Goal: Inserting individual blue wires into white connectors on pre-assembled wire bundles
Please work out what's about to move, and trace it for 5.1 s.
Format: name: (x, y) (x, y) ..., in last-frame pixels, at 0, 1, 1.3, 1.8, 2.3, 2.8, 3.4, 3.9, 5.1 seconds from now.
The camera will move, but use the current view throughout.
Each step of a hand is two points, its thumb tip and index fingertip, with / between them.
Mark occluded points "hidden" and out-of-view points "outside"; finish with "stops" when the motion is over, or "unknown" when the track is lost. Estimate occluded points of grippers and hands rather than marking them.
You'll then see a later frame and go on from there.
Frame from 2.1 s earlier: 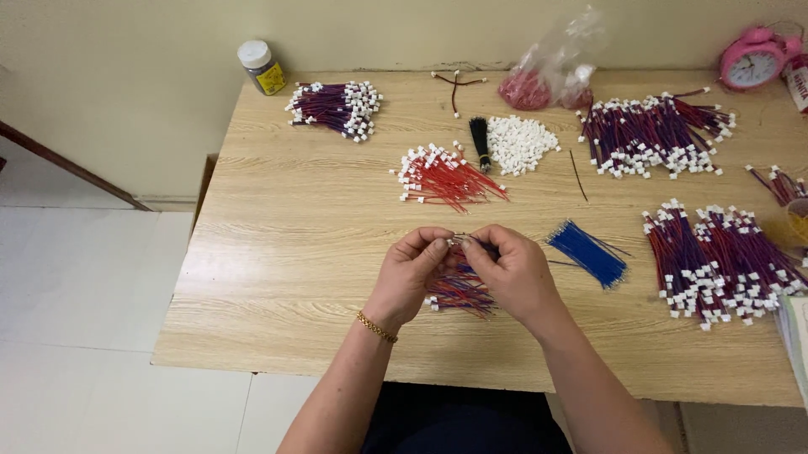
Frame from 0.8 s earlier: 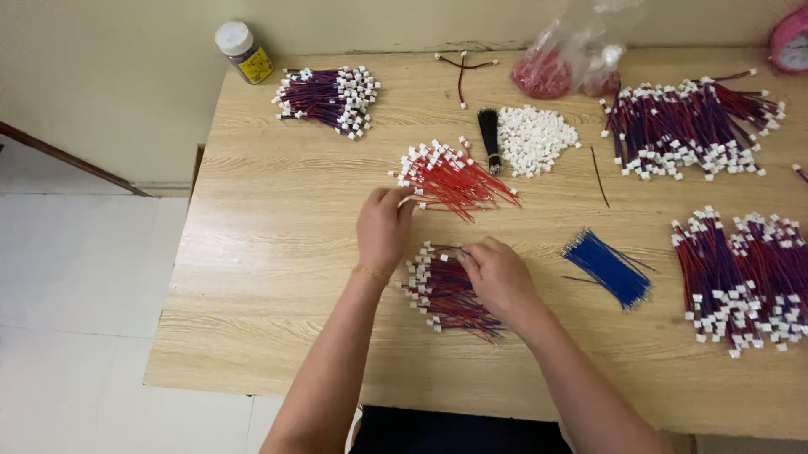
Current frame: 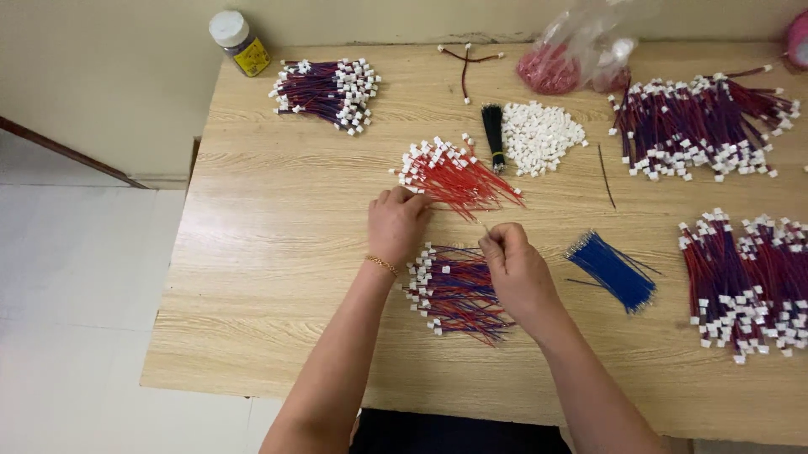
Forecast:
red wire with white connector: (432, 206) (431, 215) (418, 246) (449, 290) (450, 298) (456, 301) (454, 284) (454, 284) (457, 317)
blue wire: (487, 232) (495, 278) (477, 296) (478, 326) (480, 332) (485, 321) (483, 306) (483, 299) (495, 342)
left hand: (430, 211)/(428, 204) (419, 226)/(414, 217) (411, 264)/(407, 247) (437, 291)/(450, 289) (442, 296)/(460, 294) (451, 301)/(464, 292) (448, 283)/(463, 285) (449, 285)/(459, 284) (450, 313)/(462, 313)
right hand: (485, 242)/(492, 243) (488, 279)/(485, 274) (468, 300)/(470, 295) (467, 321)/(471, 322) (468, 330)/(473, 331) (473, 326)/(477, 327) (470, 308)/(475, 306) (468, 301)/(474, 301) (483, 346)/(482, 341)

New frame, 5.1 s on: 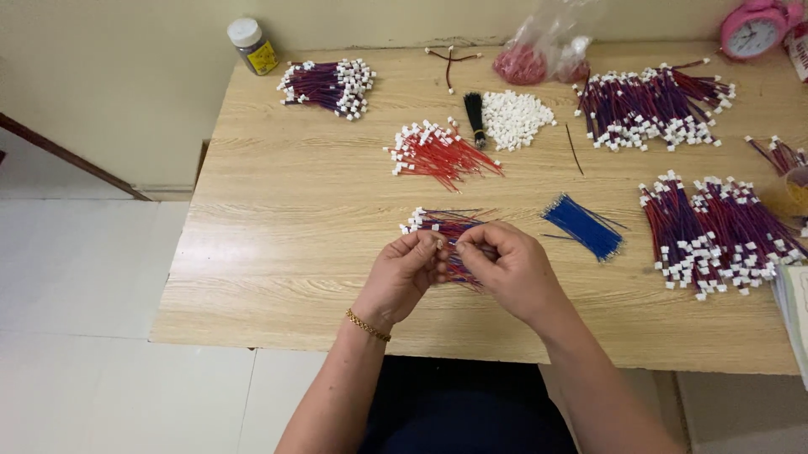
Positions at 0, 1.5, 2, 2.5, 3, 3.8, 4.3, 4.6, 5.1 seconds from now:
red wire with white connector: (441, 246) (441, 256) (445, 248) (438, 226) hidden hidden hidden hidden hidden
blue wire: (471, 247) (463, 261) (471, 249) (454, 227) hidden hidden hidden hidden hidden
red wire with white connector: hidden hidden hidden hidden (410, 172) (418, 202) (440, 240) (442, 245) (439, 246)
blue wire: hidden hidden hidden hidden (552, 211) (466, 213) (463, 242) (465, 250) (463, 252)
left hand: (433, 237)/(445, 241) (436, 252)/(444, 252) (443, 245)/(448, 246) (423, 229)/(417, 220) (396, 172)/(393, 170) (410, 201)/(415, 193) (437, 242)/(445, 229) (431, 242)/(440, 235) (429, 244)/(437, 238)
right hand: (460, 251)/(460, 249) (451, 257)/(448, 258) (456, 248)/(458, 248) (546, 240)/(553, 237) (550, 216)/(549, 219) (454, 215)/(452, 212) (456, 241)/(452, 240) (452, 249)/(452, 249) (449, 248)/(454, 250)

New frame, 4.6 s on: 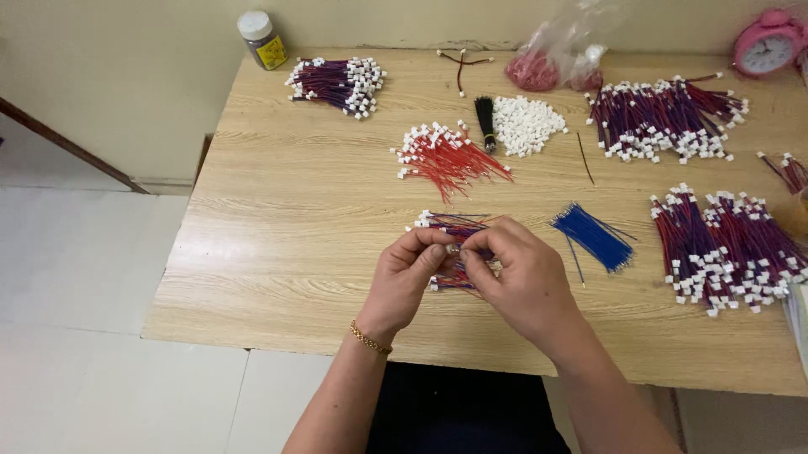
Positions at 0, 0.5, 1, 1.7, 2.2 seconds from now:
red wire with white connector: (452, 250) (449, 251) (456, 250) (454, 220) hidden
blue wire: (478, 255) (476, 257) (480, 254) (468, 221) hidden
left hand: (440, 246)/(450, 239) (439, 248)/(447, 242) (451, 250)/(459, 242) (442, 224)/(446, 218) (473, 290)/(462, 209)
right hand: (466, 253)/(465, 254) (461, 253)/(467, 255) (464, 251)/(468, 252) (475, 230)/(473, 219) (494, 236)/(495, 227)

